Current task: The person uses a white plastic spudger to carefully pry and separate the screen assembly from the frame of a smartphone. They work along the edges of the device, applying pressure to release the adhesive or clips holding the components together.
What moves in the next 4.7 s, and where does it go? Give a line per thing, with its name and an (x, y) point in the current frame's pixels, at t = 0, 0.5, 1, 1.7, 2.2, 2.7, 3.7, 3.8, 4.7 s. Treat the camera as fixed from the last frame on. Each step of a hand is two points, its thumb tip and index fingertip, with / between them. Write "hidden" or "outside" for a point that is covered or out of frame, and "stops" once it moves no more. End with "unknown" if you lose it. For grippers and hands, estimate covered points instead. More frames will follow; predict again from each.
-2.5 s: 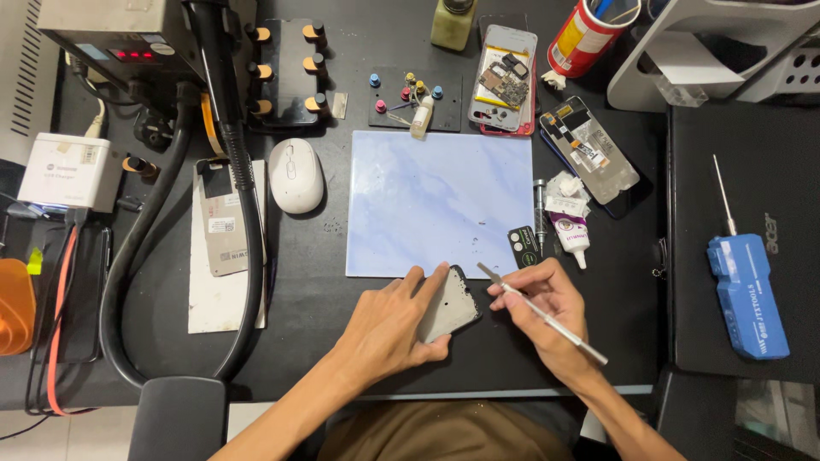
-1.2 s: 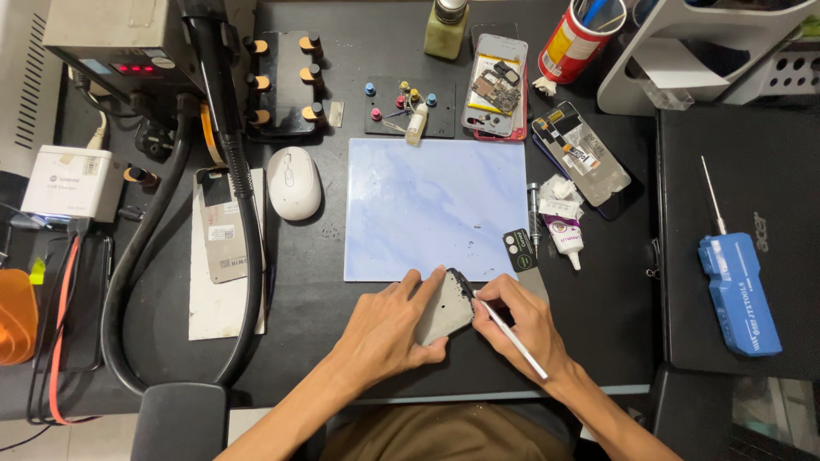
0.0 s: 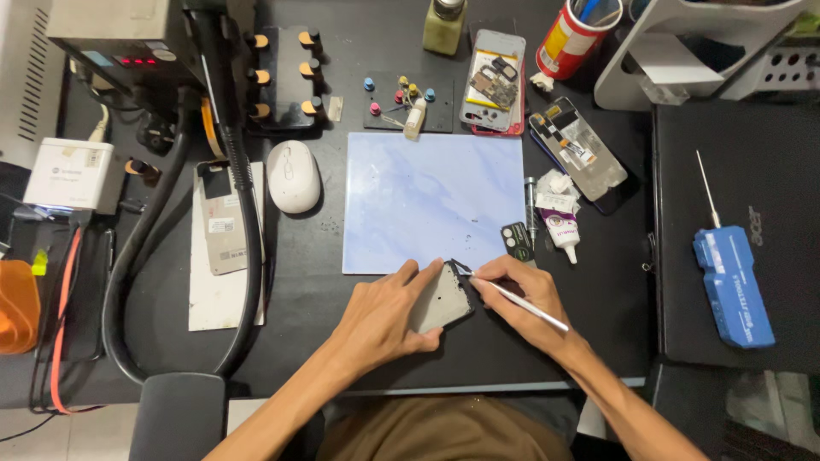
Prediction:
gray smartphone frame with black edges: (436, 303) (442, 304) (442, 305) (438, 301) (451, 302) (426, 248) (421, 316) (428, 326) (436, 333)
white-handled pry tool (spudger): (512, 297) (502, 327) (498, 319) (508, 297) (526, 290) (555, 263) (527, 292) (524, 293) (504, 293)
left hand: (433, 337)/(434, 260) (443, 337)/(432, 260) (443, 338)/(431, 262) (439, 335)/(433, 257) (444, 339)/(446, 255) (437, 288)/(301, 210) (444, 334)/(457, 271) (444, 348)/(463, 280) (447, 355)/(469, 284)
right hand: (478, 285)/(478, 280) (472, 305)/(476, 292) (468, 299)/(470, 289) (472, 283)/(475, 276) (492, 269)/(482, 256) (503, 244)/(496, 244) (486, 270)/(487, 253) (486, 270)/(488, 257) (471, 287)/(488, 278)

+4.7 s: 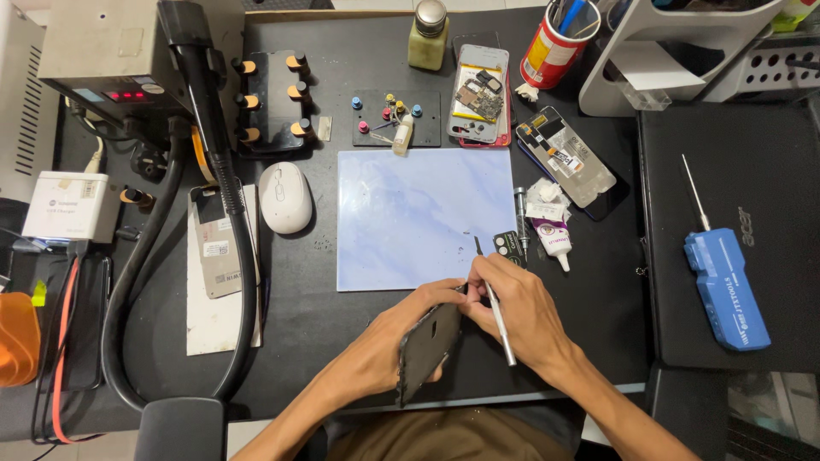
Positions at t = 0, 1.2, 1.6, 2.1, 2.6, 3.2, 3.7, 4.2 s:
gray smartphone frame with black edges: (429, 348) (423, 328) (403, 304) (409, 313) (426, 337) (417, 329) (396, 299) (397, 304)
white-handled pry tool (spudger): (496, 305) (526, 304) (526, 285) (524, 301) (495, 307) (506, 309) (528, 330) (496, 345)
left hand: (441, 370)/(460, 297) (453, 363)/(455, 287) (423, 353)/(436, 269) (430, 353)/(444, 282) (440, 359)/(456, 288) (440, 357)/(452, 287) (416, 336)/(419, 263) (418, 343)/(421, 273)
right hand: (463, 300)/(479, 290) (489, 284)/(497, 282) (487, 261)/(506, 273) (483, 285)/(480, 270) (468, 300)/(475, 286) (475, 291)/(486, 286) (497, 295)/(494, 281) (468, 327)/(476, 310)

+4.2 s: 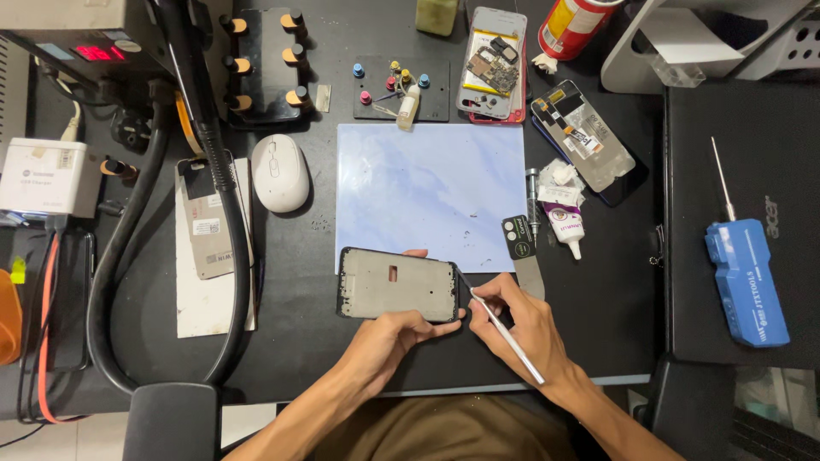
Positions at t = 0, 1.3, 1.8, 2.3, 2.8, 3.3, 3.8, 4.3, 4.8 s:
gray smartphone frame with black edges: (398, 286) (390, 272) (388, 272) (389, 270) (401, 292) (405, 298) (406, 297) (416, 307) (417, 308)
white-handled pry tool (spudger): (501, 329) (503, 317) (506, 311) (527, 293) (506, 289) (482, 282) (477, 280) stops
left hand: (421, 327)/(424, 253) (417, 287)/(422, 253) (417, 287)/(421, 253) (418, 289)/(421, 248) (430, 297)/(432, 258) (433, 298)/(435, 259) (432, 299)/(431, 273) (436, 304)/(447, 263) (435, 305)/(447, 259)
right hand: (472, 310)/(482, 293) (474, 303)/(475, 290) (475, 299)/(475, 288) (495, 270)/(487, 259) (471, 272)/(470, 256) (457, 267)/(465, 257) stops

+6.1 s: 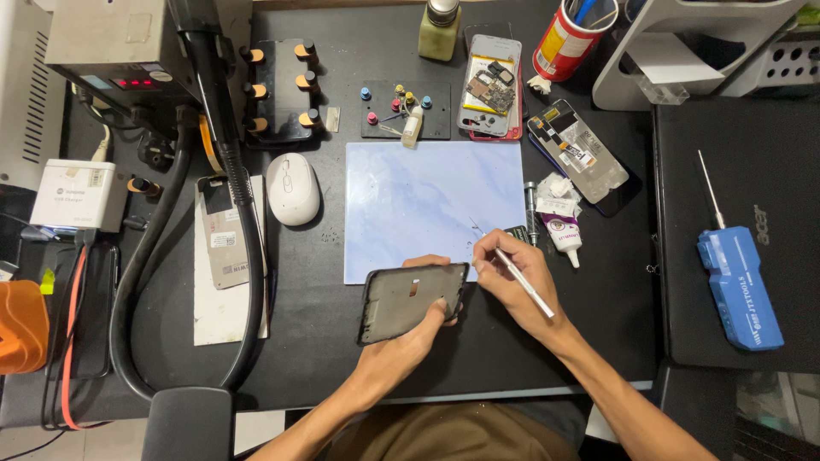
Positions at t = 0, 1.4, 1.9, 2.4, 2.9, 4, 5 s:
gray smartphone frame with black edges: (413, 302) (417, 243) (410, 255) (391, 274) (399, 288) (440, 287) (403, 277)
white-handled pry tool (spudger): (518, 275) (514, 281) (527, 284) (535, 290) (523, 304) (506, 303) (545, 278)
left hand: (442, 305)/(444, 270) (445, 269)/(453, 216) (437, 275)/(450, 230) (425, 293)/(436, 248) (438, 302)/(438, 261) (464, 302)/(472, 274) (429, 297)/(443, 264)
right hand: (478, 269)/(479, 269) (486, 266)/(483, 252) (495, 278)/(489, 262) (501, 274)/(500, 264) (480, 291)/(479, 274) (473, 306)/(484, 282) (499, 259)/(509, 283)

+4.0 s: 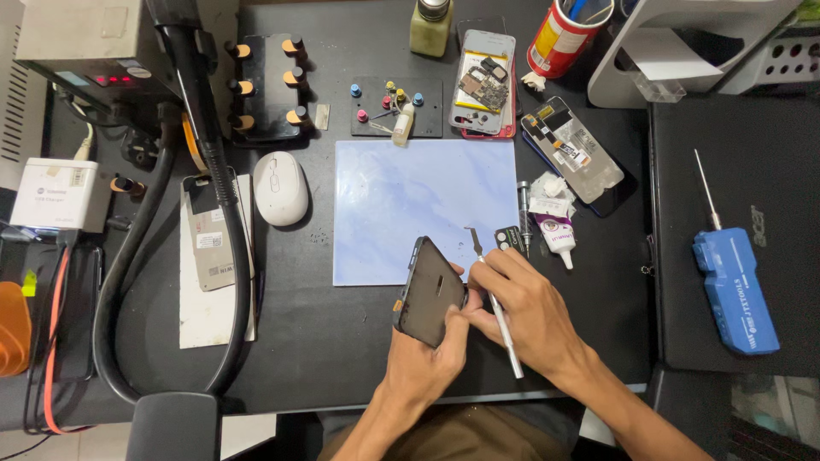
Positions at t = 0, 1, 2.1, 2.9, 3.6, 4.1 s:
gray smartphone frame with black edges: (429, 292) (392, 281) (411, 297) (407, 289) (401, 271) (394, 260)
white-handled pry tool (spudger): (497, 307) (537, 282) (503, 318) (491, 317) (512, 340) (498, 348)
left hand: (454, 308)/(462, 278) (419, 301)/(434, 267) (442, 315)/(442, 282) (438, 313)/(440, 278) (436, 280)/(432, 276) (426, 274)/(396, 251)
right hand: (463, 311)/(475, 287) (491, 262)/(501, 286) (473, 314)/(478, 295) (462, 315)/(475, 299) (485, 319)/(487, 293) (472, 330)/(475, 314)

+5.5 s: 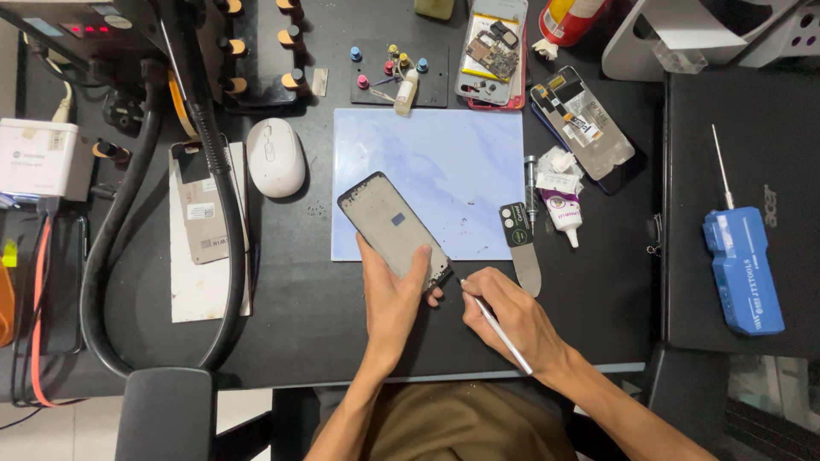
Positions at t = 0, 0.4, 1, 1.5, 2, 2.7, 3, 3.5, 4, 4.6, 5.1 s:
white-handled pry tool (spudger): (493, 324) (498, 326) (499, 330) (496, 325) (497, 328) (495, 318) (508, 303) (496, 274) (490, 280) (502, 274) (516, 272)
left hand: (426, 247)/(393, 221) (430, 247)/(396, 220) (430, 248)/(398, 225) (430, 248)/(398, 226) (430, 247)/(398, 226) (428, 247)/(398, 227) (430, 249)/(397, 220) (437, 260)/(404, 231) (441, 255)/(407, 223) (443, 259)/(408, 218) (433, 262)/(412, 230)
right hand: (469, 306)/(471, 287) (472, 304)/(475, 290) (473, 306)/(477, 294) (472, 303)/(474, 291) (472, 303)/(475, 291) (471, 299)/(473, 285) (484, 276)/(480, 265) (457, 271)/(458, 252) (464, 271)/(465, 256) (467, 271)/(475, 265) (469, 270)/(470, 283)

